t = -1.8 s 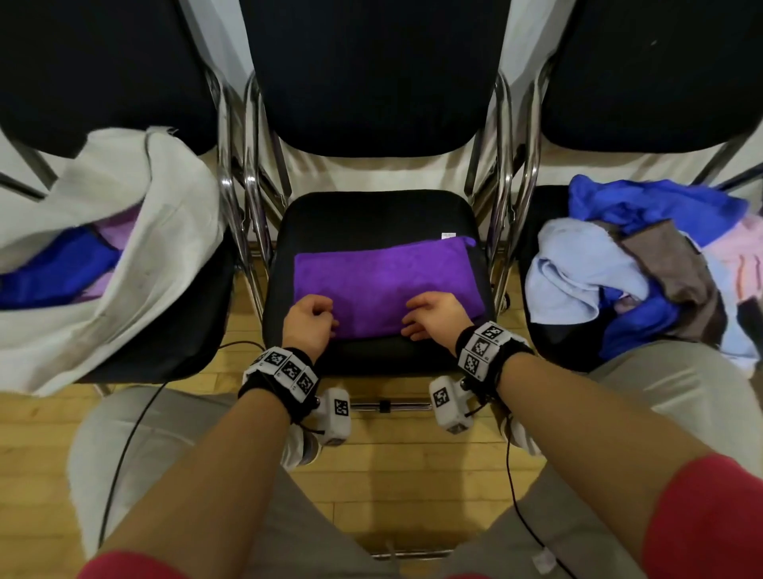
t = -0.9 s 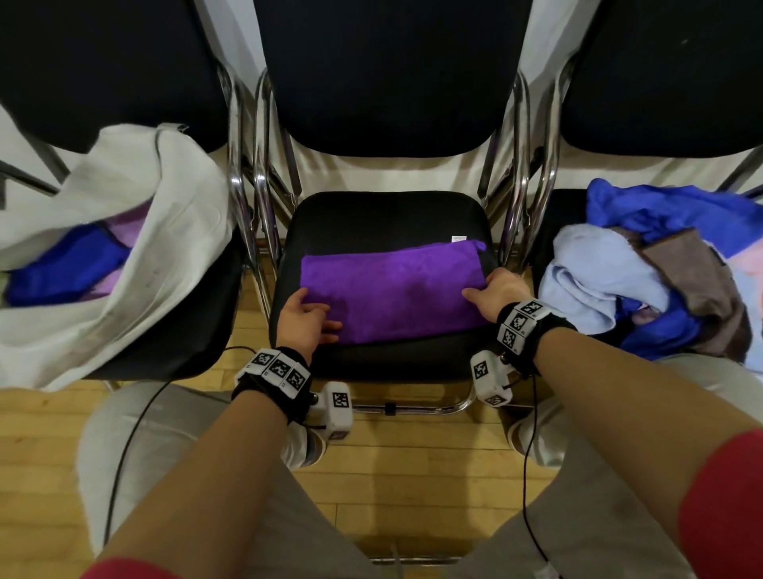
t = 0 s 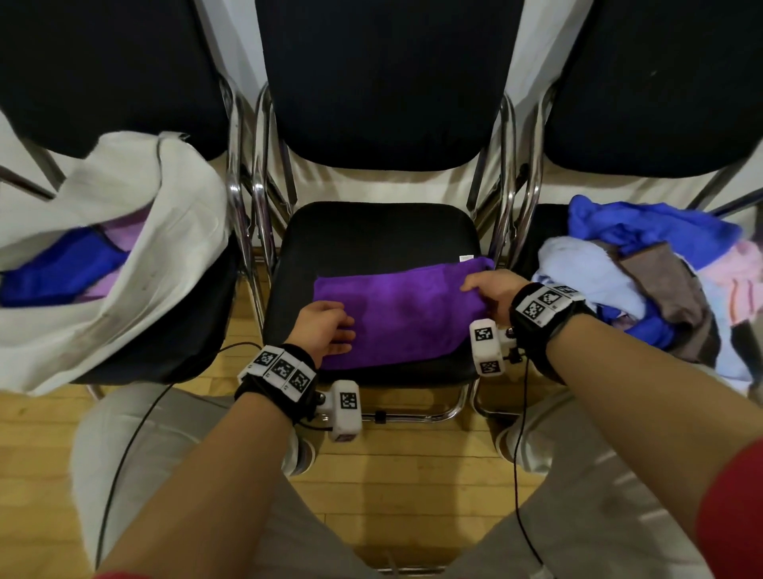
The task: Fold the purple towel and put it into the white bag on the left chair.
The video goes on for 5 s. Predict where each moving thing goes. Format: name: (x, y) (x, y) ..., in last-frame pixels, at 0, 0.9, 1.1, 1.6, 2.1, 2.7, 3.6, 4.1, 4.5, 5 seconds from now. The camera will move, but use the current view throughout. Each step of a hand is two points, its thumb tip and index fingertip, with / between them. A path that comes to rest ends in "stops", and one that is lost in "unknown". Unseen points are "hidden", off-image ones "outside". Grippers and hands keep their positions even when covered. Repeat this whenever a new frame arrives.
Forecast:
purple towel: (401, 314) (359, 315) (363, 313) (356, 314) (358, 307) (356, 304) (372, 323) (371, 318) (370, 315) (371, 324)
left hand: (344, 316)/(345, 306) (341, 315)/(343, 289) (344, 325)/(339, 285) (321, 338)/(320, 294) (344, 338)/(365, 341) (362, 357)/(362, 333) (346, 329)/(344, 322) (339, 306)/(334, 307) (339, 303)/(332, 304) (338, 310)/(328, 310)
right hand: (457, 296)/(461, 286) (378, 313)/(369, 302) (390, 315)/(377, 307) (380, 338)/(368, 334) (386, 362)/(374, 352) (391, 342)/(376, 333) (402, 325)/(404, 323) (398, 301)/(407, 305) (397, 299)/(412, 297) (395, 304)/(406, 306)

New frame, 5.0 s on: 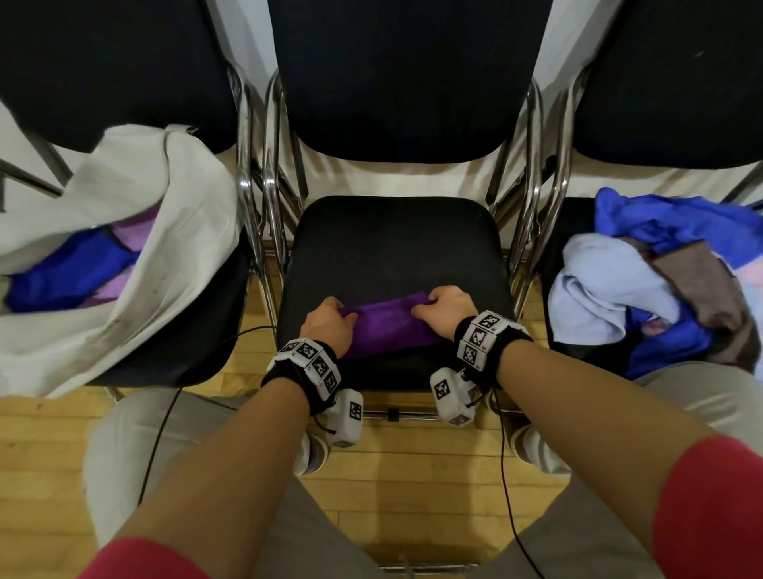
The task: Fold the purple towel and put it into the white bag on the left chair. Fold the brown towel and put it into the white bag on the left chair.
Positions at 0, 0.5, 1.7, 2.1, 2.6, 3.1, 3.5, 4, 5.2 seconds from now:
purple towel: (387, 326) (383, 309) (61, 239) (26, 212) (43, 280) (56, 295) (99, 300) (132, 299) (56, 252)
white cloth bag: (125, 260) (125, 260) (125, 260) (139, 268) (141, 255) (149, 252) (164, 253) (177, 257) (150, 245)
left hand: (353, 312)/(343, 311) (348, 321)/(340, 297) (19, 261)/(18, 259) (30, 355)/(57, 341) (1, 346)/(46, 330) (5, 325)/(31, 319) (40, 320)/(53, 321) (73, 310)/(87, 315) (37, 276)/(48, 261)
right hand: (412, 306)/(424, 308) (389, 290)/(388, 264) (47, 213)/(48, 202) (32, 199)/(9, 185) (22, 282)/(2, 277) (31, 306)/(17, 317) (66, 313)/(89, 313) (115, 300)/(132, 282) (93, 243)/(84, 243)

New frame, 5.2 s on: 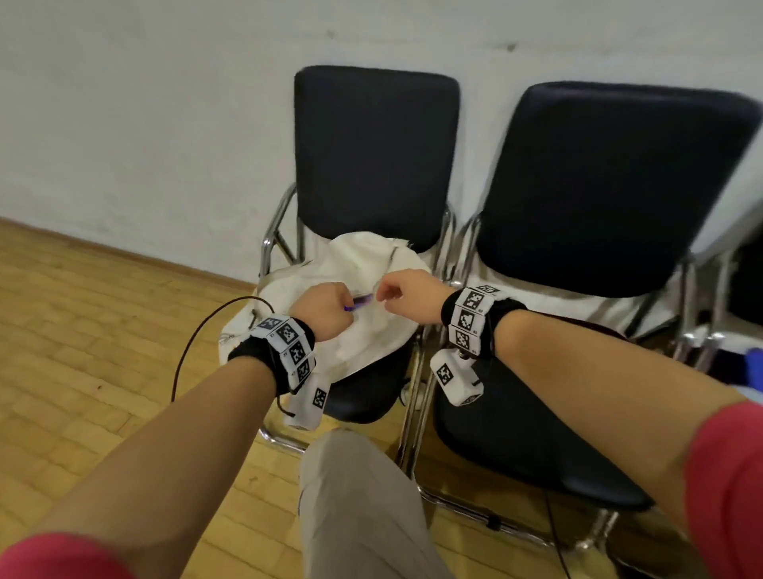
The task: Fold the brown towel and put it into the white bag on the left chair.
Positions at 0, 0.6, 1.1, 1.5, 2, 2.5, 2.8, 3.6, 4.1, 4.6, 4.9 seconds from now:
brown towel: hidden outside outside outside outside outside outside (580, 347) (564, 363) (581, 349) (591, 330)
left hand: (347, 315)/(348, 307) (659, 359)/(658, 341) outside outside outside outside outside (543, 272)/(560, 270) (606, 285)/(620, 291) (557, 250)/(562, 259) (546, 254)/(561, 261)
right hand: (388, 304)/(378, 302) (746, 394)/(743, 374) outside outside outside outside outside (751, 316)/(732, 309) (598, 328)/(585, 308) (653, 336)/(653, 336) (714, 305)/(712, 307)

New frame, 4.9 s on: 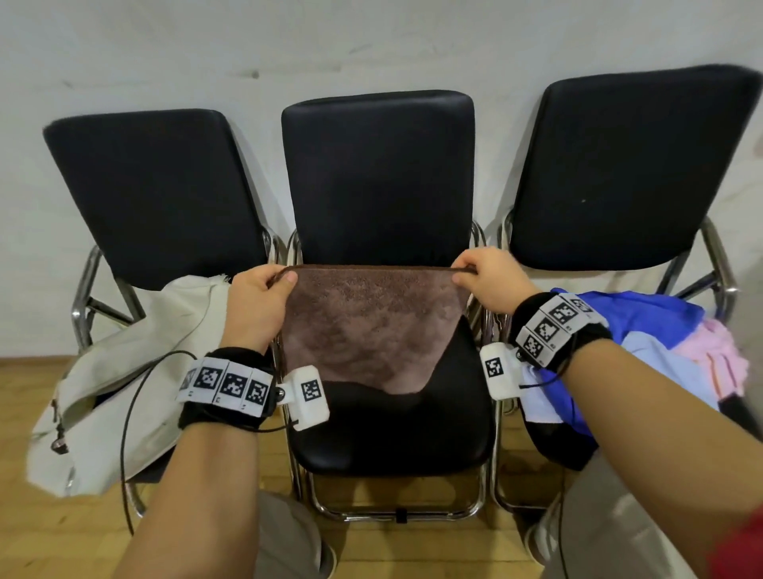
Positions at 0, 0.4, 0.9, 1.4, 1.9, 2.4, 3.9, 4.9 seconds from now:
brown towel: (371, 325) (372, 291) (387, 352) (394, 420) (394, 409) stops
left hand: (292, 271)/(303, 275) (286, 251)/(295, 247) (307, 347)/(310, 345) (321, 438)/(318, 434) (326, 390)/(326, 393) (327, 376)/(324, 380) (353, 415)/(352, 407) (337, 408)/(338, 404)
right hand: (453, 275)/(452, 278) (461, 234)/(454, 229) (471, 330)/(466, 333) (468, 405)/(467, 409) (458, 366)/(453, 369) (451, 359)/(451, 360) (465, 416)/(467, 429) (442, 389)/(441, 384)

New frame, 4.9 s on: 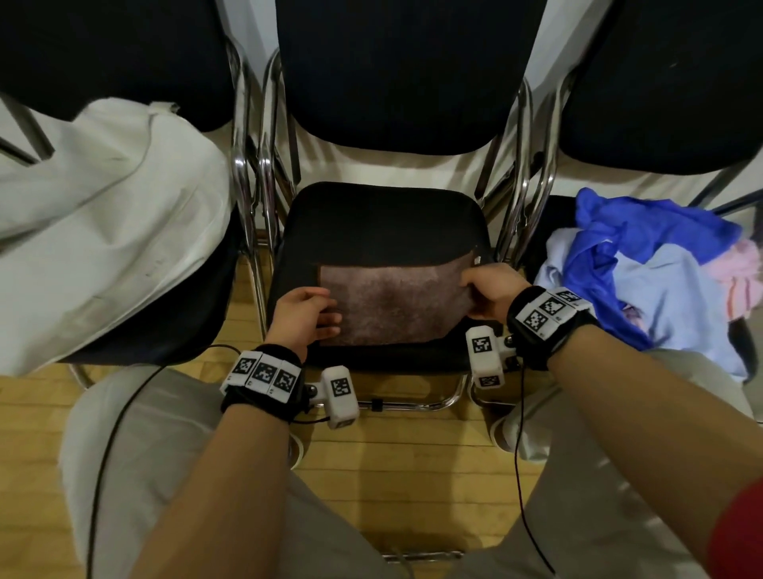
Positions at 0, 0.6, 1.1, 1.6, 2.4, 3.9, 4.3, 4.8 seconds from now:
brown towel: (393, 303) (357, 300) (359, 299) (358, 302) (357, 294) (380, 321) stops
left hand: (329, 297)/(330, 292) (323, 303)/(324, 289) (328, 308)/(331, 279) (323, 320)/(328, 293) (361, 350)/(362, 320) (351, 312)/(341, 317) (349, 314)/(333, 312) (348, 317)/(330, 312)
right hand: (457, 286)/(455, 280) (336, 294)/(338, 279) (392, 295)/(385, 280) (390, 310)/(386, 295) (384, 335)/(369, 331) (407, 310)/(414, 312) (407, 312)/(423, 301) (403, 312)/(411, 315)

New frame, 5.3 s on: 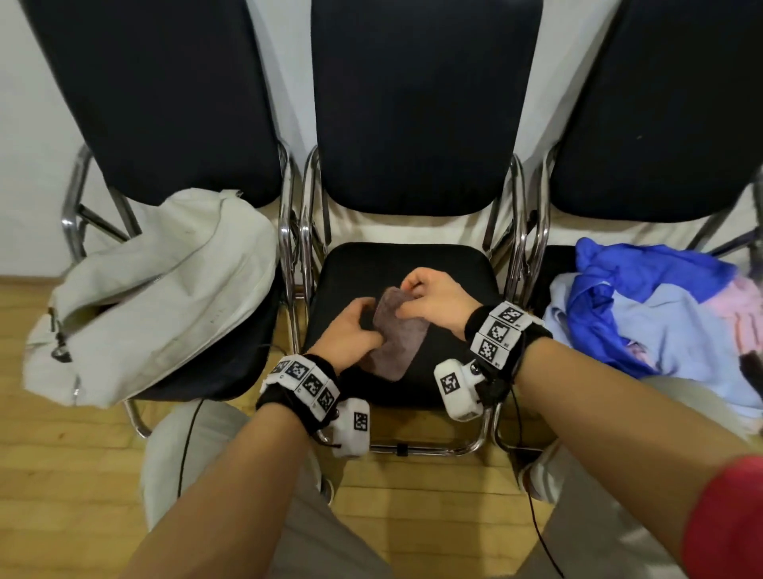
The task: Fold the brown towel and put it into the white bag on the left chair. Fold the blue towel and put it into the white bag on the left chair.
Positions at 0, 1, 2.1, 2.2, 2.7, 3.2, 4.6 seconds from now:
brown towel: (397, 334) (203, 252) (153, 218) (147, 195) (154, 216) (167, 238) hidden
white cloth bag: (155, 298) (155, 298) (160, 278) (154, 273) (143, 266) (138, 261) (154, 310)
left hand: (380, 339)/(377, 303) (157, 250)/(165, 253) (16, 198)/(16, 187) (15, 197)/(20, 185) (15, 199)/(22, 184) (27, 206)/(40, 193) (439, 261)/(443, 246)
right hand: (397, 315)/(399, 295) (209, 259)/(188, 225) (169, 216)/(164, 206) (164, 193)/(157, 178) (162, 212)/(169, 202) (167, 237)/(183, 217) (503, 271)/(501, 253)

